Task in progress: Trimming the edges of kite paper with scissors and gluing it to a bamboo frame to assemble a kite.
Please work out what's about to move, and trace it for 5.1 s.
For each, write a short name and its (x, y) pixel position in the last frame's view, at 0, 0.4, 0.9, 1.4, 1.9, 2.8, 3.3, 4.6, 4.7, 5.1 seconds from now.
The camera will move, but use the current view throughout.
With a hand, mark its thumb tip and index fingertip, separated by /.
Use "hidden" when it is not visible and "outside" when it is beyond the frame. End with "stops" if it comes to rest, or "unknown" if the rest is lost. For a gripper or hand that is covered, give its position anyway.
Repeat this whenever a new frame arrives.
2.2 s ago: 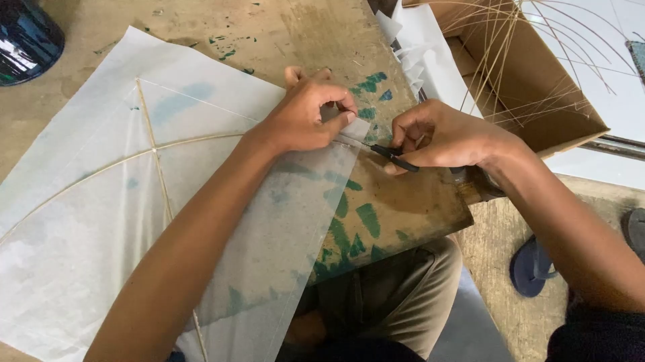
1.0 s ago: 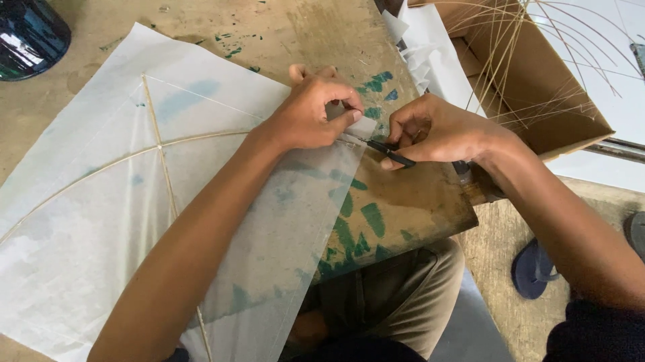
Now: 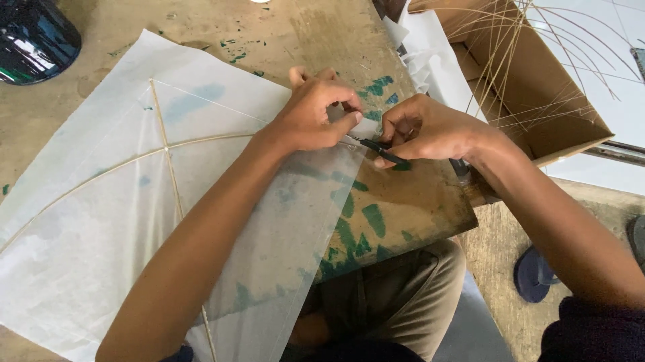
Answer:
black-handled scissors: (376, 148) (374, 147) (370, 145) (369, 144) (364, 141) (357, 138) (351, 137) (335, 133) (332, 132) (324, 130)
left hand: (358, 116)/(358, 119) (328, 93)/(322, 109) (307, 107)/(315, 111) (306, 105)/(315, 110) stops
right hand: (374, 165)/(390, 160) (373, 165)/(392, 159) (373, 161)/(393, 156) (376, 163)/(386, 158) (371, 160)/(380, 153) (363, 158)/(372, 150) (356, 158)/(366, 150) (336, 152)/(352, 143) (331, 152)/(348, 144) (327, 150)/(336, 142)

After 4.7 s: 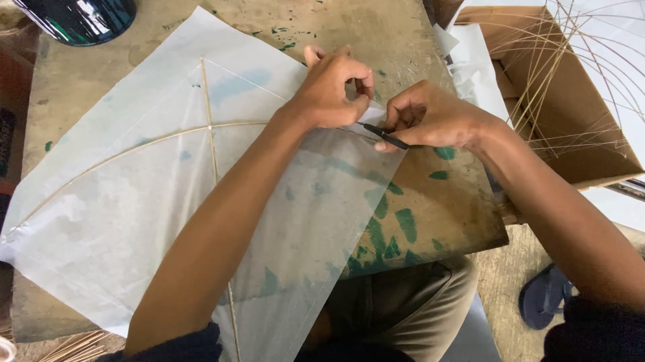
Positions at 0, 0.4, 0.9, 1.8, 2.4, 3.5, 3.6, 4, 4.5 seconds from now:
black-handled scissors: (377, 131) (370, 128) (370, 128) (358, 121) (353, 120) (350, 117) (352, 119) (352, 120) (345, 116)
left hand: (353, 98)/(362, 106) (353, 101)/(365, 105) (344, 79)/(341, 88) (297, 79)/(305, 80) stops
right hand: (374, 150)/(391, 145) (370, 148)/(380, 141) (369, 150)/(382, 144) (357, 138)/(385, 132) (354, 142)/(373, 134) (350, 137)/(368, 131) (353, 138)/(372, 132) (354, 141)/(366, 134) (345, 135)/(367, 128)

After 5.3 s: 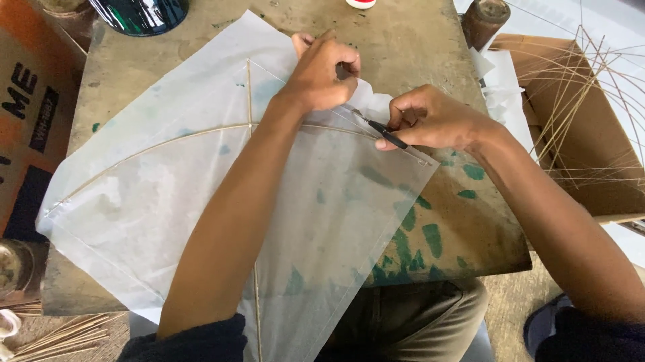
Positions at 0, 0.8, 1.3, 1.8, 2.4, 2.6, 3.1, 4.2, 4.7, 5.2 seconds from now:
black-handled scissors: (379, 128) (373, 125) (371, 123) (364, 119) (363, 117) (360, 116) (358, 115) (347, 108) stops
left hand: (337, 86)/(346, 87) (340, 85)/(350, 87) (339, 84)/(348, 87) (336, 84)/(346, 88) (345, 69)/(337, 82) (321, 59)/(322, 70) (297, 57)/(305, 58) stops
right hand: (376, 146)/(400, 141) (371, 144)/(393, 136) (369, 142)/(390, 134) (362, 138)/(380, 131) (359, 135)/(382, 128) (357, 137)/(381, 131) (355, 133)/(380, 130) (344, 126)/(369, 124) (352, 132)/(373, 126) (346, 129)/(367, 125)

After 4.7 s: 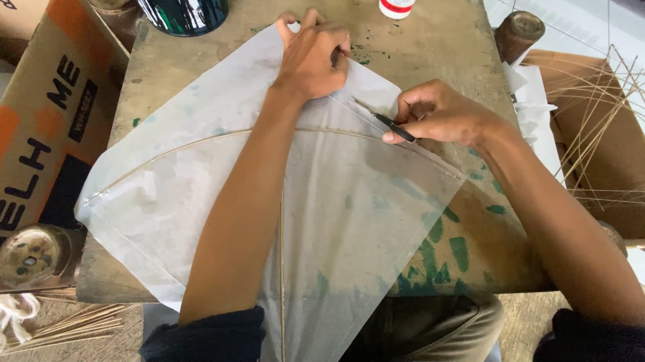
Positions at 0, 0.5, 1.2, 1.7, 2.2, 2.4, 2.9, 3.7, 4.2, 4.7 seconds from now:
black-handled scissors: (385, 121) (382, 118) (378, 116) (372, 112) (367, 109) (367, 109) (366, 108) (361, 105) stops
left hand: (329, 62)/(340, 65) (330, 62)/(341, 64) (331, 61)/(342, 64) (331, 60)/(340, 64) (332, 58)/(344, 64) (328, 51)/(349, 57) (294, 51)/(322, 42) (296, 38)/(322, 41) stops
right hand: (384, 140)/(406, 135) (379, 137)/(401, 134) (375, 136)/(397, 130) (369, 132)/(391, 125) (363, 127)/(386, 123) (362, 126)/(385, 121) (362, 127)/(384, 123) (359, 124)/(382, 117) (361, 125)/(386, 121) (354, 120)/(380, 118)

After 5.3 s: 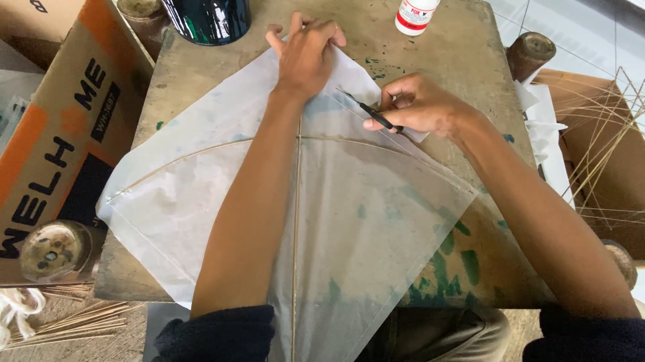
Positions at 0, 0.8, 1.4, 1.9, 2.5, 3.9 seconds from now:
black-handled scissors: (372, 113) (365, 107) (356, 103) (355, 99) (354, 93) (340, 82)
left hand: (314, 51)/(339, 50) (308, 55)/(339, 51) (310, 56)/(338, 46) (292, 49)/(310, 22) (281, 57)/(291, 27) (280, 50)/(282, 25)
right hand: (365, 127)/(390, 124) (355, 121)/(385, 118) (347, 118)/(374, 112) (346, 113)/(374, 109) (344, 105)/(376, 101) (332, 95)/(357, 91)

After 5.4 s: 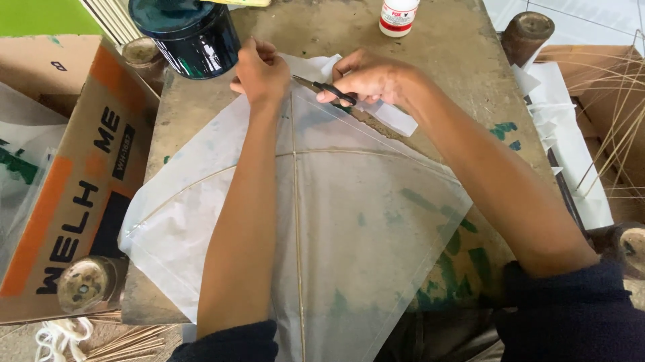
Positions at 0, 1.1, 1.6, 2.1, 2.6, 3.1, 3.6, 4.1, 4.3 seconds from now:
black-handled scissors: (326, 87) (326, 87) (317, 82) (316, 84) (313, 81) stops
left hand: (268, 68)/(274, 53) (268, 69)/(286, 58) (265, 71)/(292, 53) stops
right hand: (317, 101)/(341, 96) (316, 99)/(349, 90) (305, 91)/(334, 90) (308, 97)/(332, 91) (302, 92)/(334, 86) (299, 89)/(331, 85) stops

